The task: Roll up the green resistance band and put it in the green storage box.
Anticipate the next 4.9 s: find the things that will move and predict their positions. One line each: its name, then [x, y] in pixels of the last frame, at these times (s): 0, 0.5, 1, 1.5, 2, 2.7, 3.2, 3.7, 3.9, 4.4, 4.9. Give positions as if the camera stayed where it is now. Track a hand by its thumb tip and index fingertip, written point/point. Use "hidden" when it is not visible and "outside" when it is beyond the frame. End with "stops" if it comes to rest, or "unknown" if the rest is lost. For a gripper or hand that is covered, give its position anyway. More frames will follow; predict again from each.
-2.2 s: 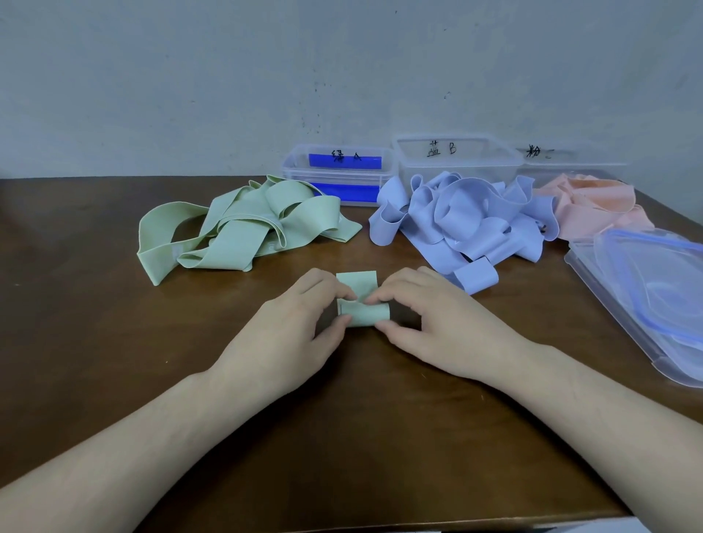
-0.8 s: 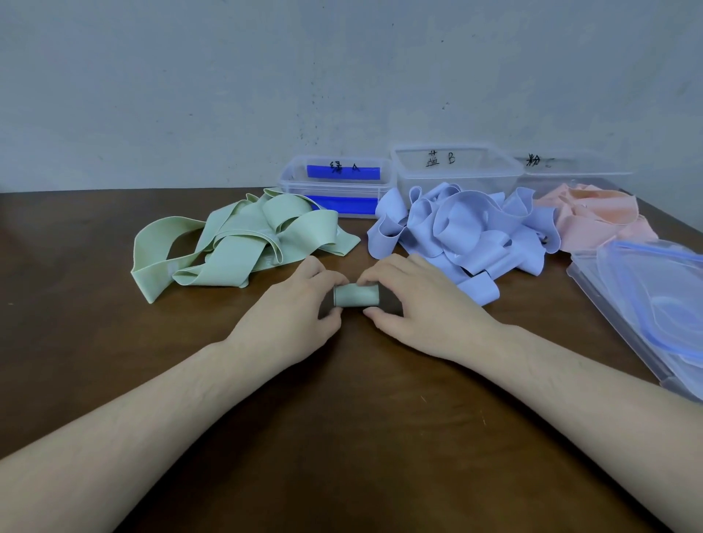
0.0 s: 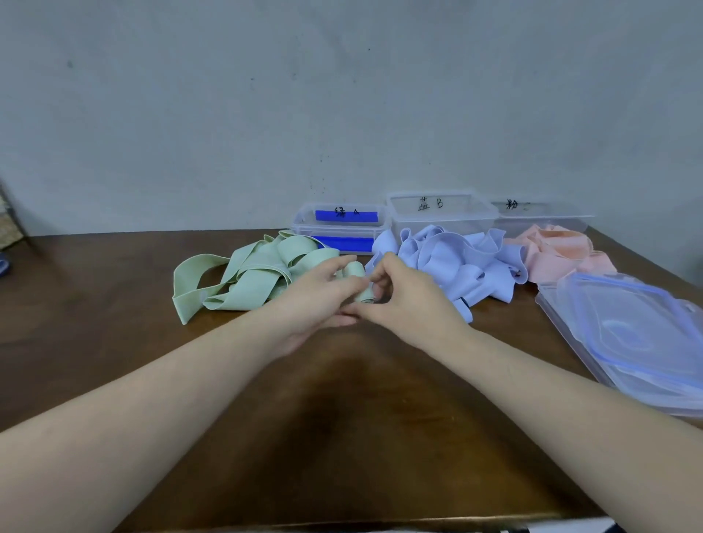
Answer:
green resistance band: [357, 281] [326, 219] [323, 195] [323, 216] [316, 225] stops
green resistance band: [319, 266] [319, 266] [319, 266] [319, 266] [319, 266] [319, 266] [319, 266] [319, 266] [323, 270] [362, 309] [394, 336]
left hand: [366, 280]/[362, 255] [327, 224]/[320, 198] [318, 203]/[327, 171] [310, 207]/[296, 209] [302, 212]/[301, 216] [305, 204]/[304, 212] [297, 198]/[293, 199] [301, 231]/[302, 231] [304, 246]/[316, 256] [342, 337]/[345, 303] [334, 308]/[351, 333]
right hand: [347, 308]/[375, 289] [347, 229]/[344, 219] [332, 203]/[325, 194] [328, 223]/[326, 217] [320, 227]/[318, 221] [322, 224]/[320, 214] [329, 200]/[330, 200] [310, 249]/[325, 247] [320, 265]/[328, 262] [361, 283]/[376, 287] [376, 296]/[389, 311]

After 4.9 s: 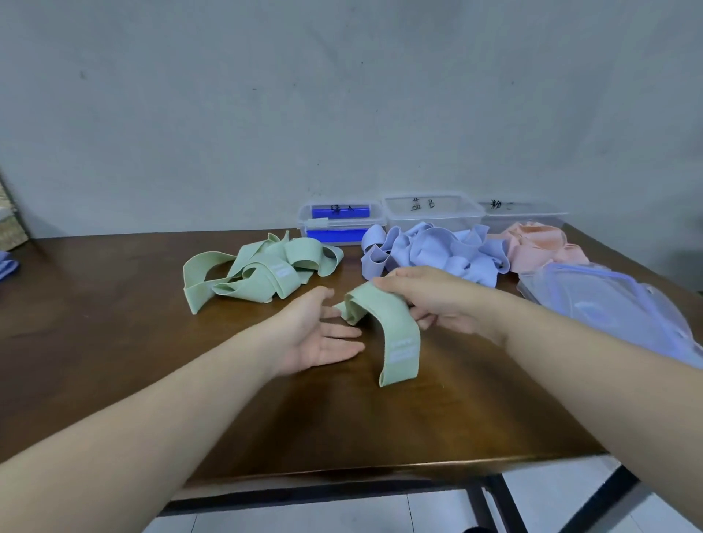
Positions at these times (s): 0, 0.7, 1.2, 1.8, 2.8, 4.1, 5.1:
green resistance band: [390, 316] [369, 344] [365, 351] [364, 354] [361, 353] [361, 352] [359, 345]
left hand: [335, 293]/[350, 317] [336, 303]/[350, 284] [351, 343]/[361, 334] [373, 436]/[376, 423] [360, 428]/[368, 413] [362, 419]/[373, 415] [363, 405]/[369, 398]
right hand: [373, 281]/[385, 293] [370, 323]/[390, 348] [376, 346]/[410, 362] [396, 423]/[384, 413] [391, 420]/[383, 419] [385, 419]/[373, 414] [382, 415]/[371, 399]

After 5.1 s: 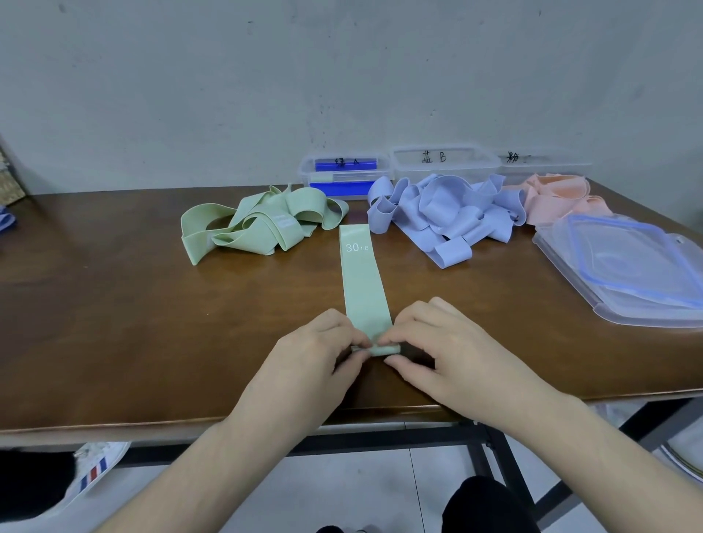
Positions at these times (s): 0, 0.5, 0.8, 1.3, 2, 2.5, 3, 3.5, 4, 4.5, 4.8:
green resistance band: [365, 292] [364, 289] [364, 288] [363, 285] [361, 278] [361, 299] [359, 294] [358, 289] [357, 284] [366, 315] [365, 311]
left hand: [368, 349]/[375, 343] [359, 359]/[367, 347] [366, 337]/[375, 324] [359, 322]/[372, 312] [360, 316]/[367, 300] [360, 338]/[369, 325] [354, 339]/[366, 323] [355, 326]/[364, 314] [354, 317]/[363, 299] [358, 358]/[368, 340] [358, 348]/[369, 326]
right hand: [388, 359]/[377, 344] [387, 336]/[373, 331] [386, 339]/[375, 330] [384, 332]/[373, 318] [381, 320]/[372, 308] [386, 345]/[373, 324] [383, 332]/[367, 317] [383, 321]/[369, 309] [375, 315]/[362, 302] [384, 353]/[368, 334] [382, 350]/[366, 333]

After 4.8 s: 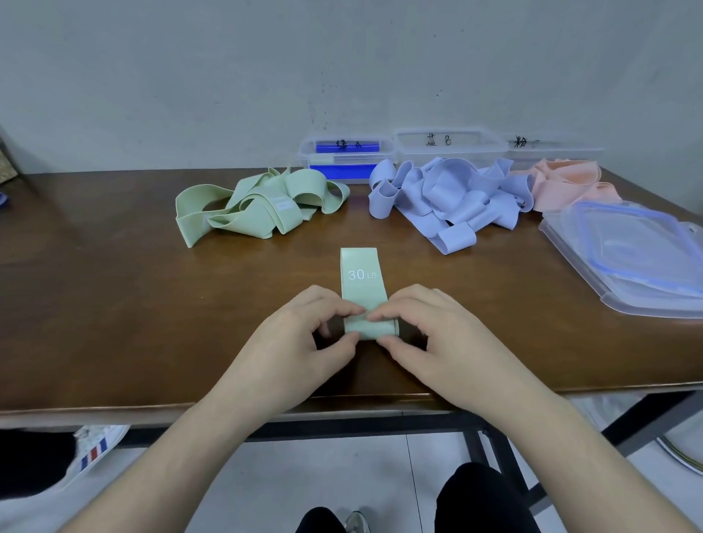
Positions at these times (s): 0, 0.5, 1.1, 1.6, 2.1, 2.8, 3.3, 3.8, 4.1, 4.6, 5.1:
green resistance band: [365, 297] [363, 293] [363, 288] [364, 285] [363, 279] [363, 276] [367, 322] [365, 316] [365, 312] [364, 303] [362, 293]
left hand: [356, 335]/[369, 311] [354, 315]/[365, 298] [351, 303]/[362, 280] [351, 288]/[363, 273] [352, 286]/[361, 271] [353, 287]/[361, 268] [361, 335]/[370, 308] [358, 334]/[362, 307] [356, 318]/[361, 295] [350, 303]/[359, 287] [356, 307]/[356, 274]
right hand: [381, 337]/[365, 319] [382, 324]/[372, 308] [377, 312]/[369, 294] [379, 307]/[369, 287] [374, 299]/[367, 276] [376, 292]/[366, 272] [383, 334]/[364, 311] [382, 328]/[366, 308] [376, 329]/[363, 299] [373, 312]/[360, 283] [373, 295]/[358, 271]

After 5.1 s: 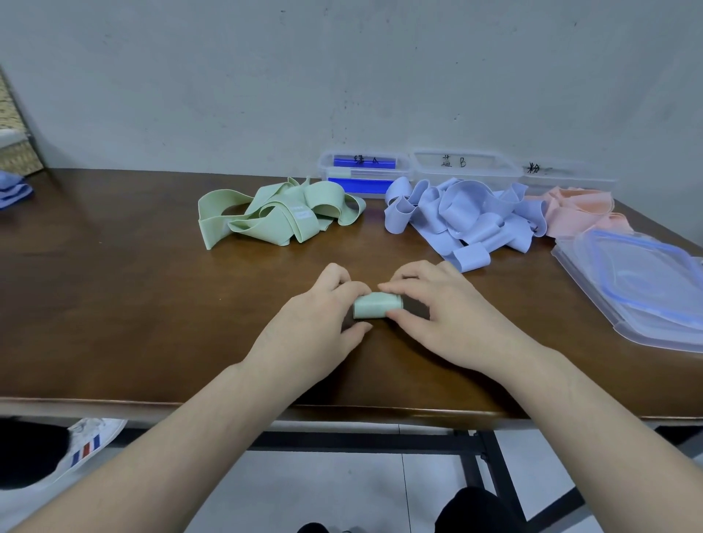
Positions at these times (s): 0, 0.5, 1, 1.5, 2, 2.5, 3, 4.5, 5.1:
green resistance band: [378, 306] [376, 288] [378, 275] [376, 213] [344, 161] [343, 142] [339, 171] stops
left hand: [372, 318]/[373, 286] [357, 288]/[369, 262] [390, 271]/[392, 230] [382, 222]/[370, 202] [341, 163]/[344, 149] [339, 145]/[346, 127] [337, 142]/[328, 157] [336, 144]/[338, 156] [327, 195]/[329, 194]
right hand: [389, 308]/[375, 283] [386, 299]/[375, 274] [358, 309]/[375, 239] [360, 230]/[383, 220] [352, 172]/[346, 158] [351, 155]/[344, 143] [346, 175]/[341, 169] [346, 163]/[347, 165] [344, 193]/[337, 184]

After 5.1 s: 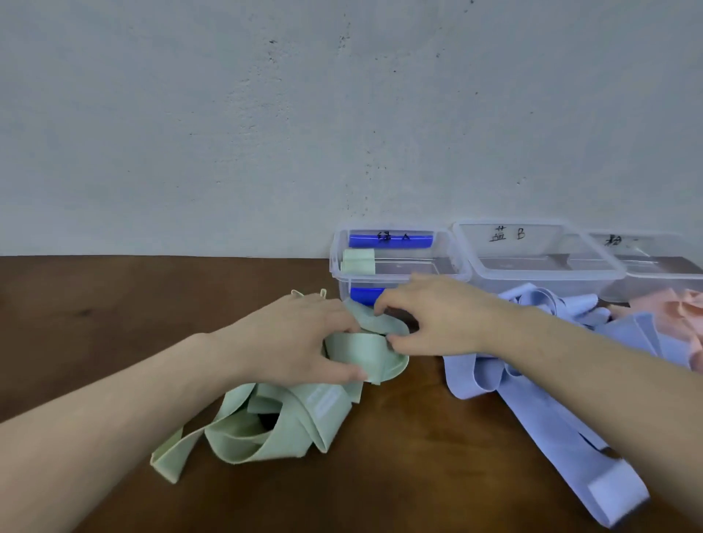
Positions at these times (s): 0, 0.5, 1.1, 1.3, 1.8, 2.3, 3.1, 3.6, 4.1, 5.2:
green resistance band: [364, 353] [360, 390] outside outside outside outside outside outside outside outside
left hand: [368, 371]/[364, 341] [343, 400]/[360, 384] outside outside/[428, 527] outside/[503, 513] [462, 497]/[493, 513] [460, 492]/[459, 445] outside outside outside
right hand: [385, 336]/[370, 311] [393, 385]/[359, 355] outside/[446, 532] outside outside outside outside outside outside outside

